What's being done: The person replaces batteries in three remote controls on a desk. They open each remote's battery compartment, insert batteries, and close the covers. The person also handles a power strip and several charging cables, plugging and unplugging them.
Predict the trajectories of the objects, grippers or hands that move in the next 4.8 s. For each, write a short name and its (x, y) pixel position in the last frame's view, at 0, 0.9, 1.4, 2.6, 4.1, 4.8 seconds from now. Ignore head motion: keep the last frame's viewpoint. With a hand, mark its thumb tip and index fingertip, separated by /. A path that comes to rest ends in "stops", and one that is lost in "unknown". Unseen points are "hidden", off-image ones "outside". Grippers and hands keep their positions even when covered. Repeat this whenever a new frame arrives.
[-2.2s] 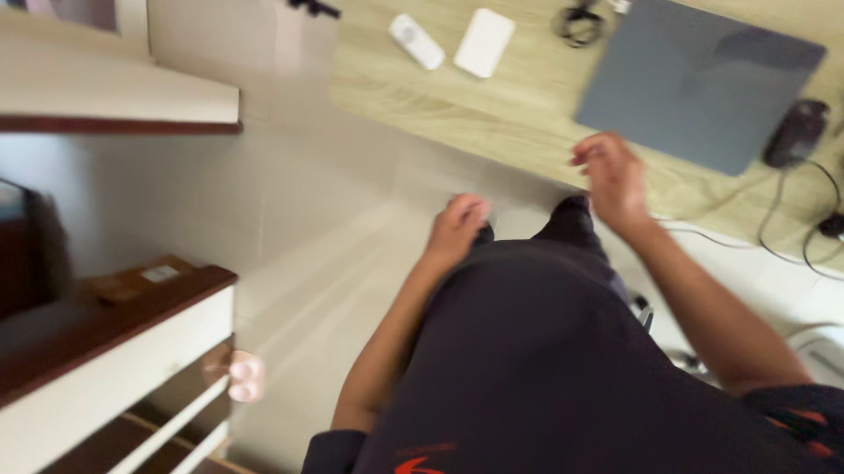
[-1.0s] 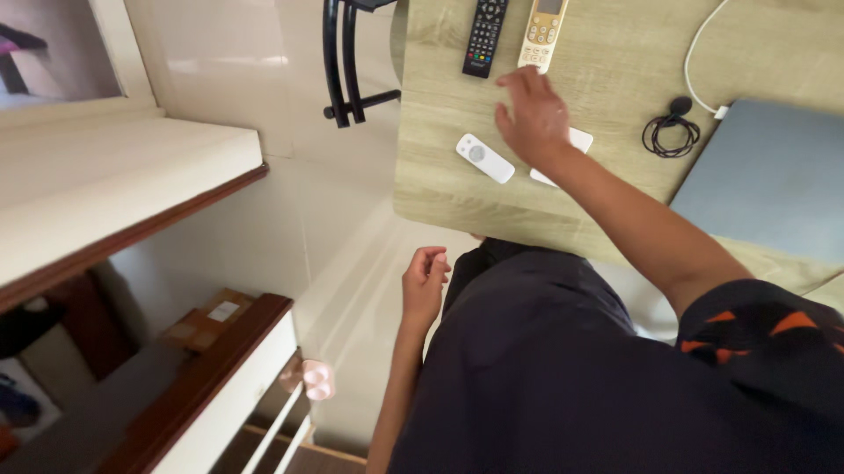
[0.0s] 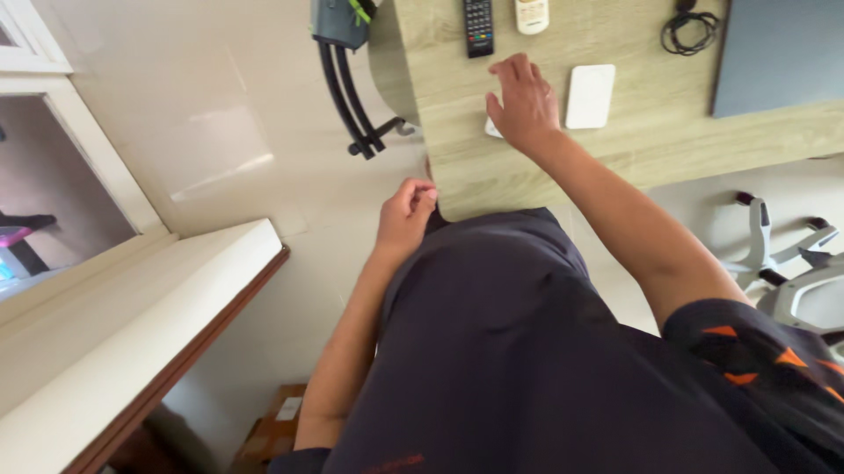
black TV remote: (479, 25) (470, 14) (468, 81) (508, 217) (552, 233) (708, 182)
black battery cover: hidden hidden hidden hidden (559, 82) (597, 74)
left hand: (433, 193)/(430, 189) (378, 220)/(380, 218) (400, 204)/(399, 201) (504, 203)/(499, 179) (520, 159)/(501, 113) (594, 160)/(591, 121)
right hand: (491, 98)/(495, 74) (482, 54)/(493, 18) (512, 78)/(507, 74) (526, 191)/(526, 153) (577, 110)/(571, 89) (654, 127)/(704, 50)

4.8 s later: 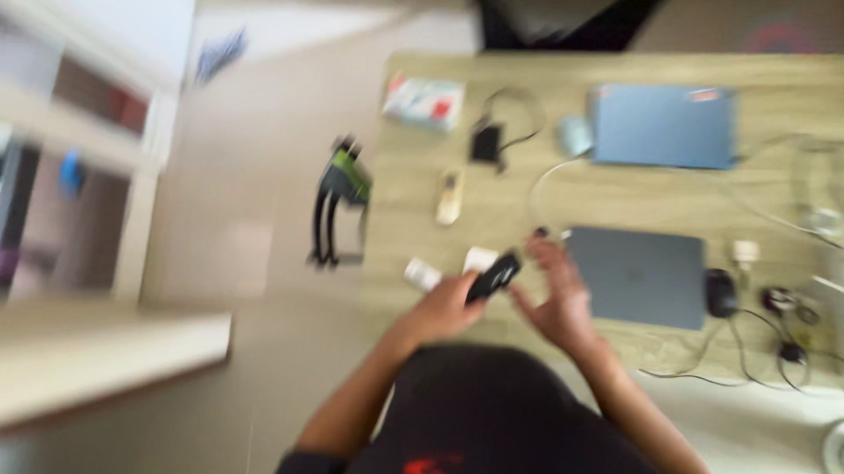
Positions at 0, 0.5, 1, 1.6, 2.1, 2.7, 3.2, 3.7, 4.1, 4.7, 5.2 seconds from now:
black TV remote: (492, 278) (517, 287) (507, 286) (498, 287) (479, 297) (483, 297) (494, 280) (514, 269) (522, 262) (534, 266) (478, 286)
black and silver battery: hidden hidden hidden hidden hidden (507, 277) (515, 259) hidden hidden hidden (568, 248)
left hand: (486, 302)/(488, 280) (509, 306)/(514, 293) (500, 305)/(503, 292) (492, 307)/(493, 294) (489, 304)/(499, 294) (486, 306)/(488, 303) (501, 295)/(504, 280) (524, 282)/(523, 260) (527, 278)/(527, 264) (529, 276)/(533, 253) (485, 298)/(483, 296)
right hand: (513, 287)/(529, 251) (530, 293)/(534, 275) (516, 292)/(515, 272) (503, 291)/(502, 271) (502, 289)/(493, 273) (559, 249)/(566, 246) (538, 251)/(533, 248) (526, 261)/(525, 251) (536, 257)/(527, 247) (556, 252)/(535, 244) (563, 249)/(568, 253)

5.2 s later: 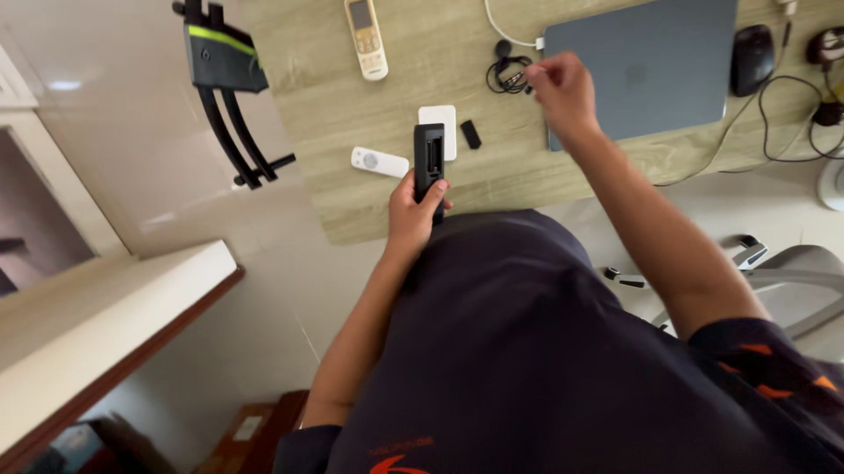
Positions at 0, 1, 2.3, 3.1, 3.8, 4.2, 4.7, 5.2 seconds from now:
black TV remote: (430, 169) (416, 179) (421, 200) (420, 190) (426, 191) (408, 226) (389, 129) (372, 124)
black battery cover: (471, 134) (471, 134) (410, 216) (429, 187) (430, 186) hidden hidden hidden
left hand: (443, 182)/(440, 177) (428, 189)/(425, 181) (439, 219)/(432, 210) (447, 208)/(429, 186) (435, 204)/(432, 205) (411, 241)/(405, 216) (323, 246)/(294, 206) (276, 247)/(252, 207)
right hand: (531, 70)/(538, 73) (482, 142)/(483, 128) (448, 195)/(442, 185) (456, 176)/(450, 189) (442, 186)/(452, 186) (424, 219)/(418, 211) (417, 128)/(429, 114) (408, 131)/(425, 106)

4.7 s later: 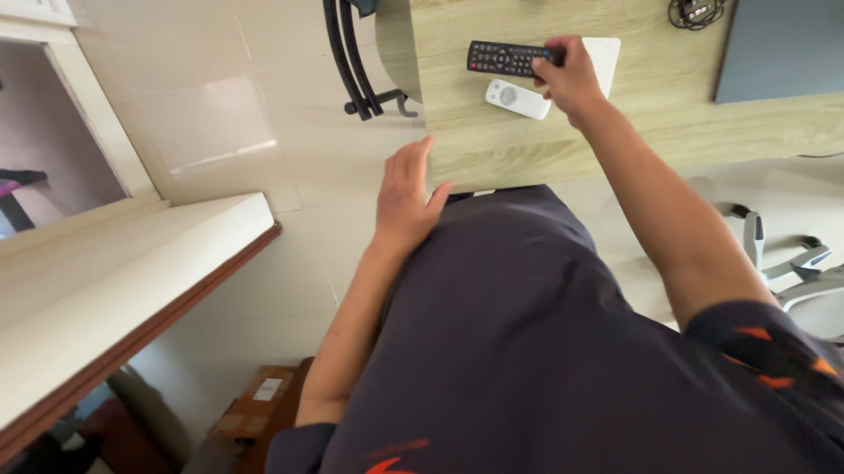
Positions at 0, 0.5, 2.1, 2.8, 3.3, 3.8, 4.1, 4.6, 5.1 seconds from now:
black TV remote: (513, 59) (499, 49) stops
small white remote: (517, 99) (517, 99) (571, 123) (585, 122) (580, 122) (590, 119) (619, 110) (616, 120) (618, 119)
white battery cover: hidden hidden (625, 116) (695, 65) stops
black and silver battery: (694, 8) (694, 8) (694, 8) (694, 8) (715, 26) (743, 51) (766, 70) (741, 81) (695, 100)
left hand: (448, 184)/(428, 136) (396, 181)/(378, 134) (599, 144)/(596, 119) (614, 130)/(614, 103) (608, 130)/(607, 102) (616, 128)/(612, 106) (640, 124)/(642, 105) (649, 121)/(646, 123) (639, 127)/(637, 128)
right hand: (536, 63)/(549, 47) (524, 65)/(551, 35) (623, 124)/(637, 107) (674, 39)/(680, 34) (645, 6)/(650, 3) unknown

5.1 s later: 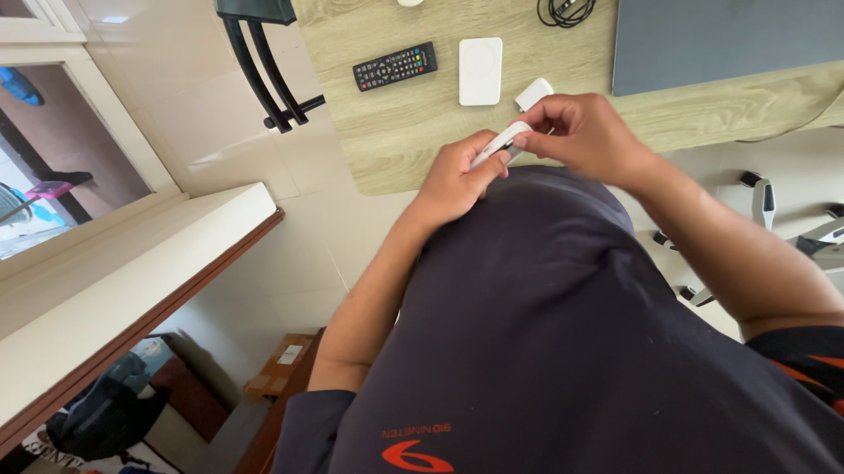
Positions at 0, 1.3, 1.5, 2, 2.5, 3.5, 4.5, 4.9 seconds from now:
small white remote: (500, 144) (485, 131) (492, 125) (507, 134) (512, 138) (484, 134) (504, 140) (507, 152)
white battery cover: (533, 93) (533, 93) (533, 93) (533, 93) (535, 96) (537, 100) (523, 128) (521, 143)
black and silver battery: (508, 145) (485, 118) (492, 110) (513, 118) (517, 123) (485, 119) hidden hidden
black and silver battery: (570, 4) (529, 99) (523, 114) (526, 118) (526, 126) (494, 122) hidden hidden
left hand: (506, 157)/(510, 156) (489, 145)/(495, 123) (497, 144)/(501, 115) (493, 135)/(513, 128) (496, 135)/(515, 142) (492, 134)/(494, 138) (520, 154)/(509, 148) (523, 164)/(514, 161)

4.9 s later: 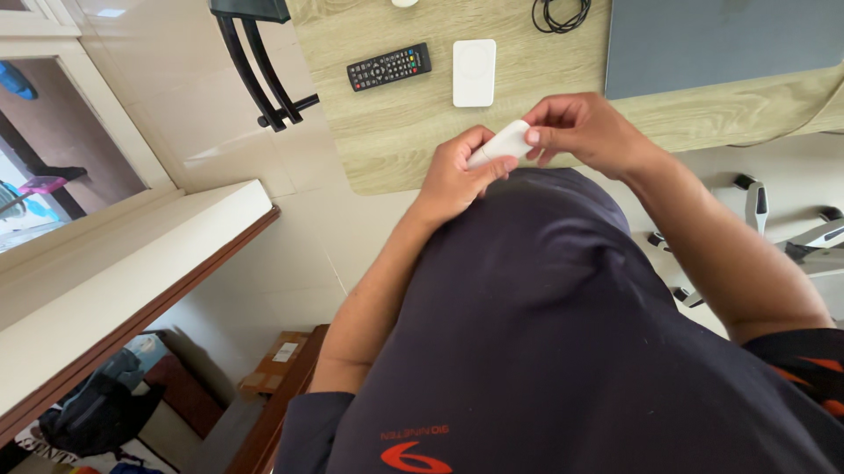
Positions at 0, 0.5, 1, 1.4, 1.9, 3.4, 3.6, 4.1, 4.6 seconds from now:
small white remote: (497, 147) (510, 170) (495, 106) outside outside stops
yellowish air-conditioner remote: (404, 3) (404, 3) (404, 3) (404, 3) (404, 3) (441, 104) (489, 91) (519, 92) (475, 90)
white battery cover: (510, 138) (527, 168) hidden hidden hidden hidden hidden hidden hidden
yellowish battery cover: hidden hidden hidden hidden hidden (452, 80) (501, 65) (536, 75) (549, 60)
left hand: (513, 160)/(505, 157) (518, 184)/(514, 171) (445, 151)/(410, 91) (359, 184)/(339, 150) (289, 189)/(275, 162) (444, 122)/(448, 109) (485, 105)/(494, 94) (523, 115)/(515, 95) (493, 128)/(484, 99)
right hand: (530, 133)/(521, 131) (545, 145)/(520, 165) (510, 124)/(502, 119) (388, 15)/(393, 3) outside (449, 93)/(459, 56) (512, 82)/(527, 46) (542, 101)/(562, 67) (559, 65)/(571, 41)

